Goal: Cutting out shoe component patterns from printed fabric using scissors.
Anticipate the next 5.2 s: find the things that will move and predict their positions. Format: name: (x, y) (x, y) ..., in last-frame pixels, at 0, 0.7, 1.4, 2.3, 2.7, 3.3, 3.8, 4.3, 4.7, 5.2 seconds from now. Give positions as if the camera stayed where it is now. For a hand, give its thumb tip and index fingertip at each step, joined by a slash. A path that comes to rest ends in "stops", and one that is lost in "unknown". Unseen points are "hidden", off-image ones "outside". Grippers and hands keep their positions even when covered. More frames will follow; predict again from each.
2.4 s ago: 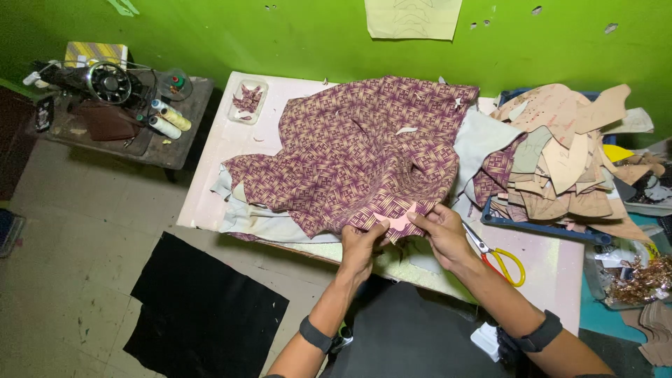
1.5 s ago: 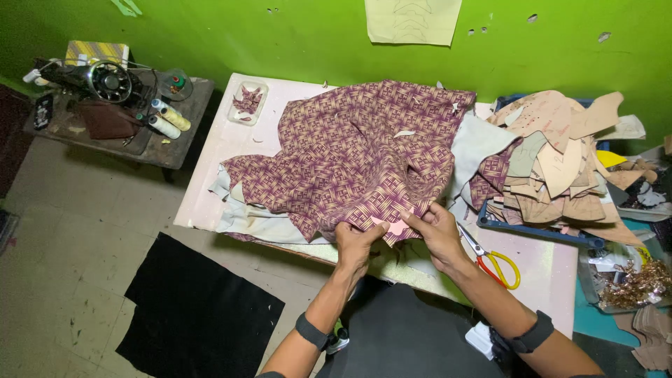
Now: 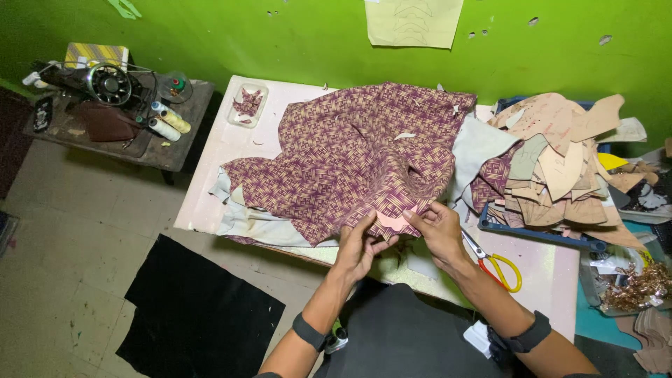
purple printed fabric: (355, 159) (354, 158) (357, 158) (353, 158) (352, 159) (353, 160) (364, 159) (370, 163) (359, 162) (357, 160)
small pink pattern template: (395, 223) (394, 218) (395, 221) (391, 225) (391, 221) (390, 222) (394, 229) (389, 231) (390, 216) (395, 188)
scissors with orange and yellow handles: (485, 258) (485, 258) (485, 258) (485, 258) (485, 258) (485, 258) (485, 258) (492, 272) (486, 264) (457, 267)
left hand: (372, 213)/(380, 208) (371, 215)/(380, 209) (384, 219)/(385, 212) (394, 223)/(390, 214) (388, 222)/(387, 211) (398, 223)/(391, 211) (401, 232)/(390, 214) (398, 233)/(381, 211) (401, 216)/(391, 204) (405, 185)/(392, 173)
right hand: (407, 214)/(407, 204) (408, 210)/(409, 201) (407, 212)/(409, 202) (406, 216)/(404, 211) (410, 214)/(408, 209) (409, 216)/(406, 212) (438, 235)/(436, 237) (492, 285)/(497, 280) (489, 287)/(502, 274) (458, 272)/(436, 279)

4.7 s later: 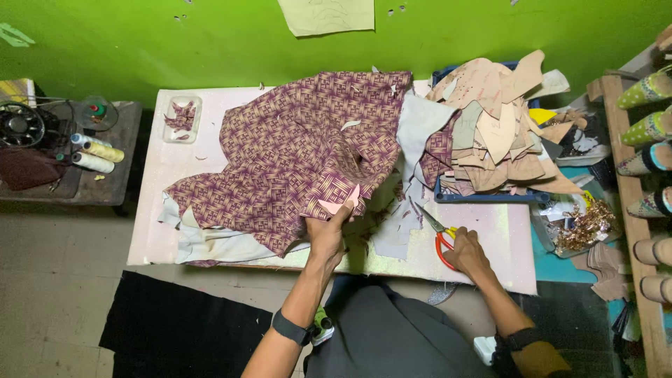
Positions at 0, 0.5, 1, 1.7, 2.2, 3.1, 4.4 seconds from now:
small pink pattern template: (341, 206) (340, 177) (338, 186) (341, 192) (341, 190) (342, 187) (348, 193)
scissors with orange and yellow handles: (442, 232) (405, 245) (370, 234) stops
left hand: (351, 204)/(340, 194) (348, 173)/(334, 163) (345, 182)/(332, 174) (346, 188)/(334, 182) (347, 185)/(338, 182) (348, 183)/(340, 179) (353, 190)/(347, 185)
right hand: (452, 252)/(462, 236) (416, 246)/(398, 257) (380, 229)/(361, 247) (372, 232)/(364, 251) (367, 232)/(360, 251) (367, 236)/(367, 255) (371, 229)/(364, 249)

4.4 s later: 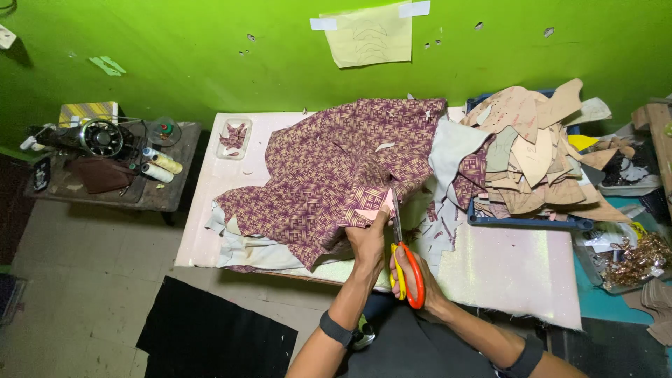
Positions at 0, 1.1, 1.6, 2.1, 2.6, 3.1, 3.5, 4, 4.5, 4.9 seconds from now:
small pink pattern template: (380, 210) (378, 213) (382, 214) (383, 214) (381, 214) (373, 214) (375, 216) (374, 217) (374, 222) (377, 223)
left hand: (386, 207)/(380, 202) (383, 209)/(380, 207) (387, 211)/(382, 208) (388, 211)/(385, 208) (386, 212)/(380, 207) (378, 210)/(372, 203) (380, 213)/(372, 207) (378, 214)/(370, 206) (377, 221)/(370, 213) (380, 221)/(371, 214)

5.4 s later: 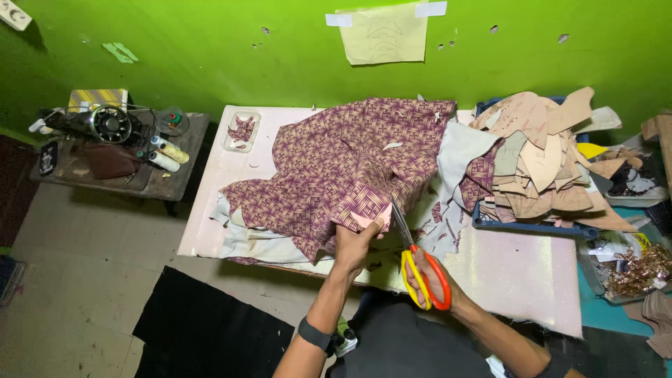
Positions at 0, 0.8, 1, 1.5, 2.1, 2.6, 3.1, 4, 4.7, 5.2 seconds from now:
purple printed fabric: (341, 168) (336, 164) (331, 162) (330, 158) (330, 154) (319, 149) stops
small pink pattern template: (376, 220) (365, 218) (360, 215) (357, 219) (353, 217) (341, 212) (346, 209) (358, 207) (364, 201) (370, 194)
scissors with orange and yellow handles: (413, 250) (415, 241) (415, 239) (421, 239) (412, 224) (409, 219) (407, 221) (402, 217) (395, 215) (391, 211)
left hand: (381, 220)/(374, 210) (369, 219)/(364, 203) (363, 217)/(357, 201) (356, 224)/(356, 197) (352, 222)/(349, 191) (341, 220)/(345, 210) (345, 218)/(348, 208) (357, 216)/(360, 201) (366, 209)/(363, 181) (371, 199)/(365, 170)
right hand: (425, 248)/(413, 273) (434, 240)/(420, 267) (434, 238)/(423, 264) (445, 245)/(442, 260) (435, 221)/(426, 245) (428, 224)/(434, 228) (437, 226)/(430, 229) (432, 227)/(419, 228) (419, 224)/(412, 230) (415, 218)/(399, 233)

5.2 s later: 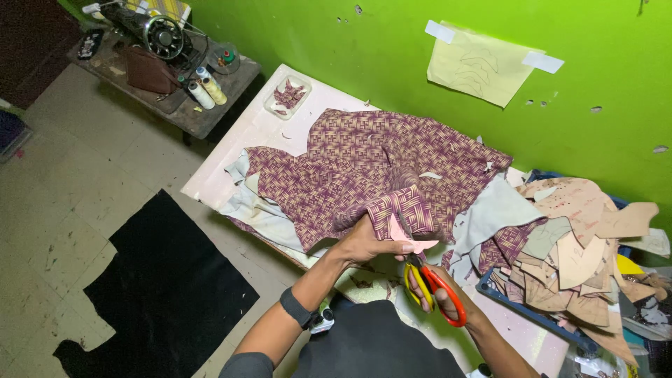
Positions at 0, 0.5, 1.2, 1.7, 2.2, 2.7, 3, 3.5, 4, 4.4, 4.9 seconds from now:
small pink pattern template: (407, 240) (413, 240) (403, 248) (392, 258) (381, 261) (379, 262) (377, 263) (404, 241) (426, 239) (427, 247) (435, 246)
scissors with orange and yellow handles: (421, 268) (423, 263) (436, 263) (440, 261) (448, 259) (451, 256) (452, 253) (472, 243) (483, 238) (492, 247) (484, 233)
left hand: (407, 248)/(411, 212) (411, 249)/(414, 208) (400, 259)/(404, 239) (385, 269)/(389, 263) (372, 271)/(381, 262) (367, 273)/(374, 263) (367, 273)/(373, 264) (403, 251)/(407, 216) (426, 248)/(420, 234) (431, 258)/(424, 242) (381, 279)/(371, 273)
right hand: (448, 294)/(418, 289) (442, 287)/(423, 283) (466, 281)/(435, 285) (475, 281)/(450, 282) (478, 281)/(467, 272) (493, 284)/(466, 267) (489, 289)/(474, 258) (457, 278)/(471, 265) (443, 248)/(457, 254) (444, 254)/(460, 257) (450, 241)/(470, 244)

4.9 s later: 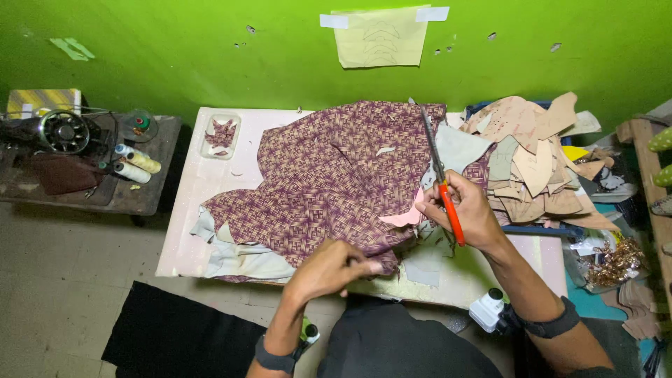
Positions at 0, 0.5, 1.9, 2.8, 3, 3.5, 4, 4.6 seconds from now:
purple printed fabric: (331, 184) (313, 152) stops
small pink pattern template: (408, 215) (386, 219) (384, 213) (368, 130) (368, 130) (368, 132) (362, 128) (346, 126)
scissors with orange and yellow handles: (443, 185) (405, 179) (394, 178) (386, 230) (378, 234) (373, 230) (359, 221) (347, 208)
left hand: (376, 267)/(365, 266) (377, 214)/(384, 214) (365, 221)/(394, 211) (369, 149)/(373, 123) (367, 148)/(371, 122) (369, 150)/(371, 128) (367, 143)/(367, 121) (352, 139)/(349, 119)
right hand: (419, 205)/(437, 200) (392, 209)/(412, 196) (398, 198)/(401, 189) (383, 237)/(373, 246) (388, 236)/(365, 257) (384, 232)/(358, 252) (365, 223)/(342, 240) (348, 213)/(331, 221)

